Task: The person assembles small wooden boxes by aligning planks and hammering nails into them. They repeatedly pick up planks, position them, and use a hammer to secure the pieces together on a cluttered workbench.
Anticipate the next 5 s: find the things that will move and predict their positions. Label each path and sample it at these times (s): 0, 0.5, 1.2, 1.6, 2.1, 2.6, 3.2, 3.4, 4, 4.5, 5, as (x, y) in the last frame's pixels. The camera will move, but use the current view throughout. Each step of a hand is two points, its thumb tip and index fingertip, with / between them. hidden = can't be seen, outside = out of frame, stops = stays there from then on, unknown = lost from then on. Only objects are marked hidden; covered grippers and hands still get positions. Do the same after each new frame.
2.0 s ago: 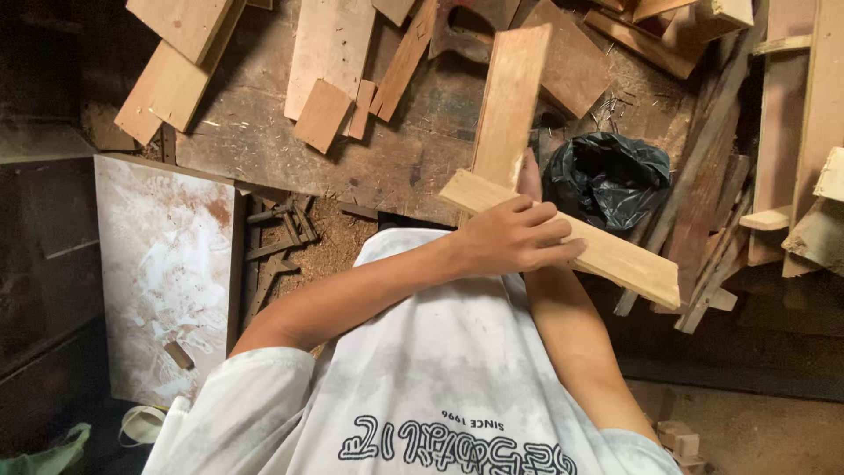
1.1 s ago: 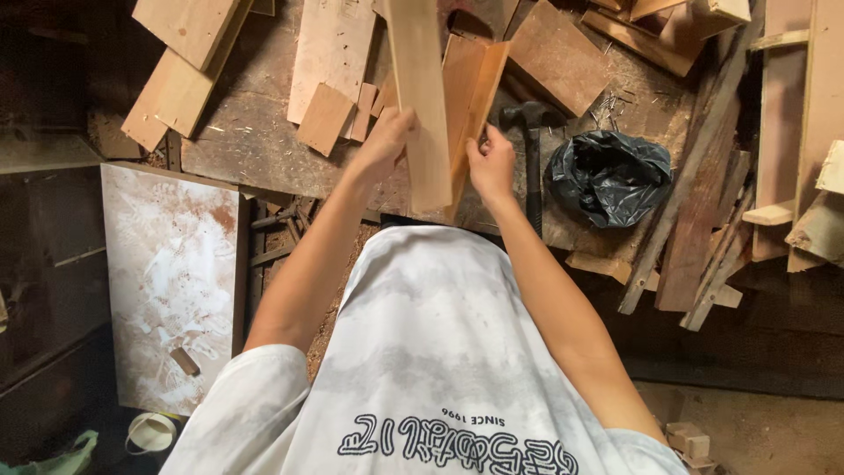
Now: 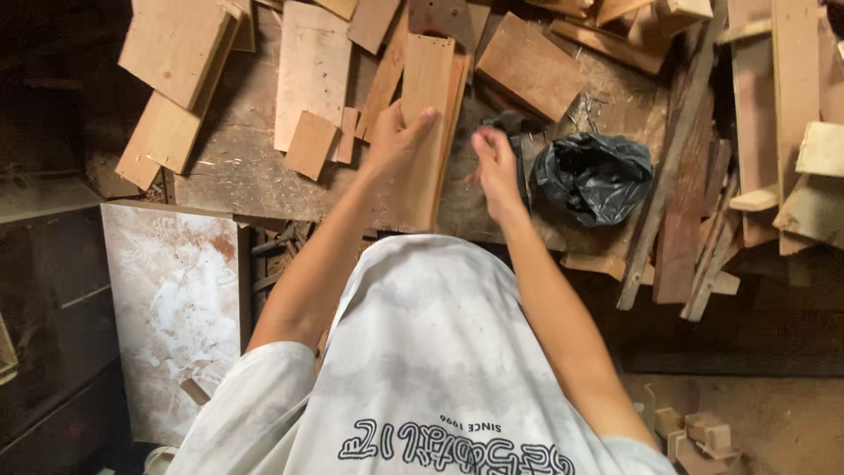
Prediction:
flat light wooden plank: (421, 132) (415, 149) (406, 152) (411, 153) (413, 157) (412, 157) (414, 156) (413, 155) (413, 156) (425, 152) (418, 140)
L-shaped joined wooden planks: (451, 125) (443, 150) (434, 160) (424, 202) hidden hidden hidden hidden hidden (430, 162) (424, 158)
left hand: (434, 108)/(433, 107) (425, 128)/(423, 128) (417, 130)/(415, 120) (421, 134)/(421, 129) (422, 139)/(418, 138) (421, 138)/(419, 134) (423, 138)/(420, 135) (423, 137)/(422, 134) (424, 138)/(418, 132) (429, 137)/(393, 110) (469, 132)/(473, 121)
right hand: (474, 136)/(476, 130) (452, 129)/(464, 84) (442, 139)/(441, 132) (468, 145)/(460, 145) (467, 140)/(459, 141) (466, 140)/(458, 140) (466, 139)/(458, 139) (467, 138)/(457, 139) (464, 119)/(459, 114) (487, 118)/(488, 112) (478, 130)/(478, 124)

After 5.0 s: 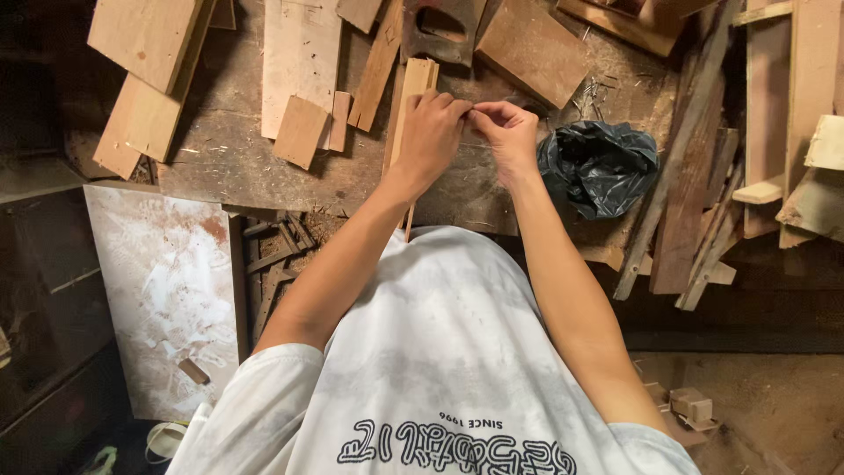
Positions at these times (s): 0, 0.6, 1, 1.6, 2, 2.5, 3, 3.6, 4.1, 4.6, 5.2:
flat light wooden plank: (410, 125) (412, 147) (419, 150) (416, 141) (390, 125) (407, 153) (407, 153) (407, 153) (444, 150) (477, 167) (485, 172)
L-shaped joined wooden planks: (413, 145) (413, 145) (423, 158) (419, 154) (417, 161) hidden hidden (440, 145) stops
claw hammer with black handle: hidden (515, 172) (473, 130) (466, 132) (473, 138) (470, 139) (467, 143) (470, 144) (502, 145) (538, 169) (559, 162)
left hand: (465, 117)/(470, 105) (419, 125)/(421, 128) (429, 133)/(425, 133) (420, 150)/(415, 146) (389, 116)/(390, 115) (405, 142)/(404, 146) (405, 143)/(407, 145) (403, 142)/(403, 143) (444, 141)/(446, 141) (490, 148)/(491, 141) (484, 154)/(482, 147)
right hand: (475, 114)/(475, 107) (501, 149)/(504, 149) (450, 107)/(469, 112) (440, 108)/(463, 112) (445, 105)/(467, 110) (446, 103)/(466, 104) (436, 108)/(460, 112) (435, 112)/(459, 115) (467, 104)/(493, 109) (501, 143)/(523, 152) (508, 145)/(524, 134)

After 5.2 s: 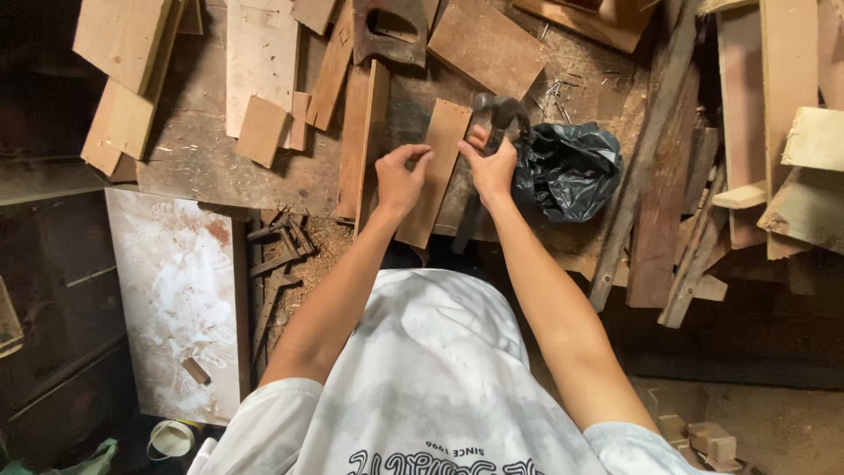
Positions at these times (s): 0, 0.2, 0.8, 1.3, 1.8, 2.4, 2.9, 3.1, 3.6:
flat light wooden plank: (434, 173) (439, 173) (441, 176) (438, 171) (468, 116) (412, 185) (422, 194) stops
claw hammer with black handle: (487, 161) (509, 180) (517, 183) (503, 165) (503, 165) (492, 180) (497, 206) (485, 206) (473, 201)
left hand: (429, 155)/(427, 148) (430, 143)/(428, 137) (451, 151)/(450, 146) (408, 128)/(407, 120) (381, 124)/(379, 115) (412, 153)/(412, 144) (435, 131)/(434, 127) (438, 132)/(437, 128) (438, 138)/(435, 133)
right hand: (462, 145)/(478, 133) (492, 155)/(504, 158) (506, 159)/(525, 144) (442, 187)/(430, 171) (457, 137)/(467, 130) (472, 180)/(489, 166) (493, 197)/(500, 187) (482, 198)/(492, 187) (466, 197)/(475, 182)

